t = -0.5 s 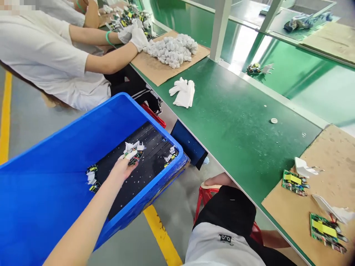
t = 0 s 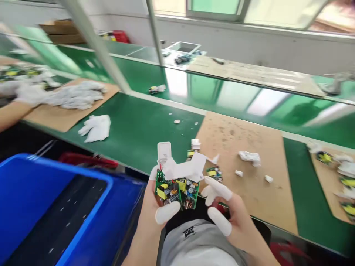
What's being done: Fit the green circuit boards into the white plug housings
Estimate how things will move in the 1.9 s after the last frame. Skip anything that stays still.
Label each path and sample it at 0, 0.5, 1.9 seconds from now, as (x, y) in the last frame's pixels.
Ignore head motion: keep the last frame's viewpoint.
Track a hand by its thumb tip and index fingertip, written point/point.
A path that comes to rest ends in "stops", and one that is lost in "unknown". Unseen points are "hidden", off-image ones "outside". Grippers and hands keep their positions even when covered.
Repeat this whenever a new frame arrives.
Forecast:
bunch of green circuit boards with white plugs: (176, 185) (245, 194) (272, 198)
left hand: (176, 200)/(163, 160) (224, 189)/(226, 172) (270, 202)/(263, 200)
right hand: (211, 204)/(207, 180) (292, 199)/(268, 202) (298, 215)/(308, 209)

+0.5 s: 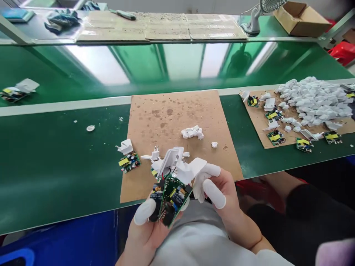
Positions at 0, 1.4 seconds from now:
bunch of green circuit boards with white plugs: (171, 191) (177, 196)
left hand: (152, 196)/(163, 167) (173, 206)/(181, 194)
right hand: (199, 183)/(194, 187) (205, 200)/(206, 194)

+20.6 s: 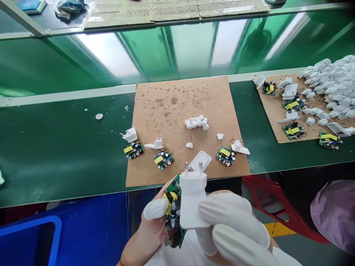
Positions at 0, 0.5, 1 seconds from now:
left hand: (174, 200)/(169, 195) (165, 205)/(183, 179) (165, 207)/(175, 182)

